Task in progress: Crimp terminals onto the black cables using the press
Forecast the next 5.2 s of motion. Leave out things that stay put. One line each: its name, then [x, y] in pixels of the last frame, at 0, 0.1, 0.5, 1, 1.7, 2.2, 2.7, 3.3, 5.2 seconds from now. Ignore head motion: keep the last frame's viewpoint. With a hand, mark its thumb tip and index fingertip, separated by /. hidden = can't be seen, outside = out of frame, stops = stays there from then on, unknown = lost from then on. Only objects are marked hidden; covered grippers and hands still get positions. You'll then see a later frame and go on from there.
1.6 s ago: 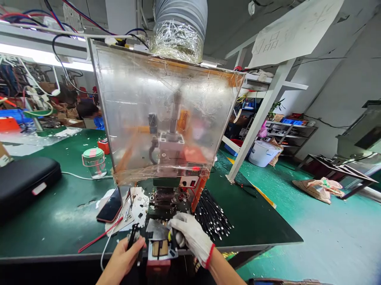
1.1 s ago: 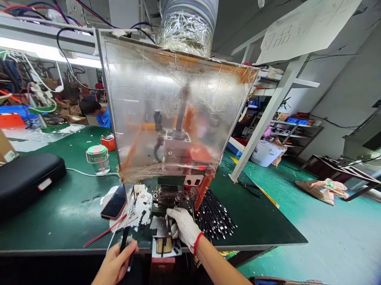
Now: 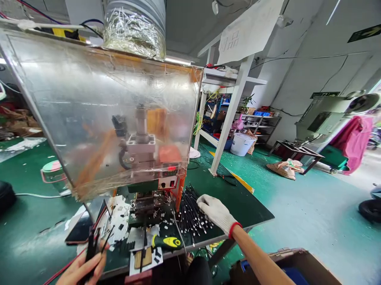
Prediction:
bundle of black cables: [106, 246] [107, 244] [132, 236] [95, 256] [91, 264] [102, 252] [110, 243] [110, 246] [121, 239]
short black cable: hidden hidden hidden [149, 240] [145, 235] [136, 262] [116, 234] hidden hidden
right hand: [198, 205]/[198, 209] [197, 206]/[199, 209] [197, 199]/[197, 199] [146, 227]/[149, 231] [144, 220]/[147, 226] [155, 272]/[159, 276] [199, 206]/[199, 210] [168, 226]/[170, 232] [202, 205]/[200, 208]

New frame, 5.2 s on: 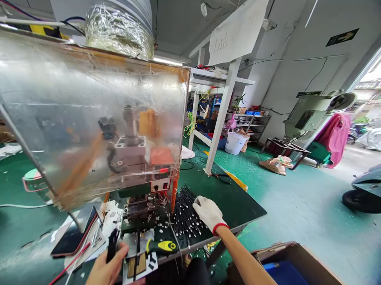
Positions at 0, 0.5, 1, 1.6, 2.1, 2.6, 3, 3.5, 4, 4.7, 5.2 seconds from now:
bundle of black cables: [112, 246] [111, 249] [80, 275] [79, 278] [106, 270] [99, 259] [125, 245] [85, 264] [59, 284] [102, 270] [116, 253]
short black cable: hidden [193, 194] [142, 245] [140, 240] [128, 271] hidden hidden hidden hidden hidden hidden
short black cable: hidden hidden hidden hidden hidden hidden hidden [154, 251] [140, 240] [123, 269] hidden
left hand: [131, 245]/[128, 249] [126, 245]/[129, 260] [99, 266]/[104, 282] [95, 271]/outside [116, 277]/outside [111, 258]/[105, 280] [141, 238]/[137, 255] [105, 254]/[104, 277] [83, 272]/outside [116, 279]/outside unknown
right hand: [197, 205]/[195, 208] [193, 205]/[192, 202] [140, 227]/[140, 237] [139, 224]/[138, 232] [134, 261]/[140, 271] [197, 204]/[196, 208] [195, 201]/[195, 204] [151, 234]/[153, 241] [139, 223]/[141, 228] [135, 264]/[141, 271] [198, 199]/[194, 201]

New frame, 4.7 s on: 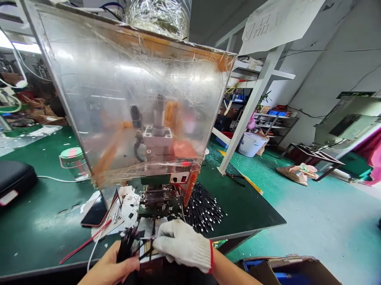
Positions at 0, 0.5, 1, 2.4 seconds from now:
bundle of black cables: [127, 246] [137, 234] [144, 224] [102, 249]
right hand: [156, 248]/[161, 255] [214, 197]/[210, 198] unknown

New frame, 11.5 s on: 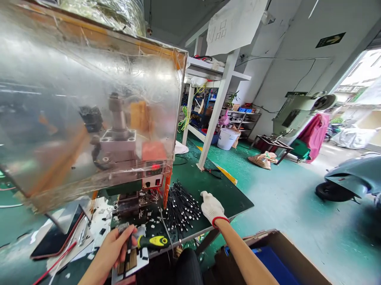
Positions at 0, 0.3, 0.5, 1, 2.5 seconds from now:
taped hand switch with white cord: [123, 229] [122, 229] [123, 231] [64, 274] [92, 250]
short black cable: [127, 249] [126, 251] [123, 258] [79, 271] hidden
short black cable: hidden hidden [190, 214] [133, 237] [97, 245]
left hand: [136, 223]/[136, 233] [137, 220]/[135, 235] [138, 222]/[136, 238] [83, 260]/[89, 277] [116, 248]/[116, 246]
right hand: [206, 204]/[202, 197] [206, 204]/[203, 204] [187, 208]/[187, 212] [131, 222]/[131, 228] [193, 192]/[191, 196]

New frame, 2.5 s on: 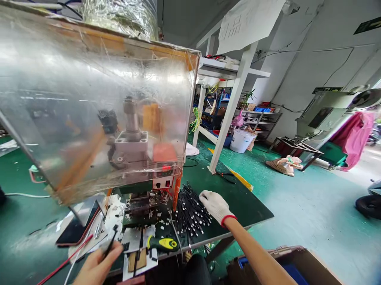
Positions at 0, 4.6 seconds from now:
taped hand switch with white cord: [106, 245] [85, 272]
left hand: [128, 246]/[128, 244] [95, 265]/[104, 278]
right hand: [204, 197]/[202, 201] [143, 218]/[143, 226]

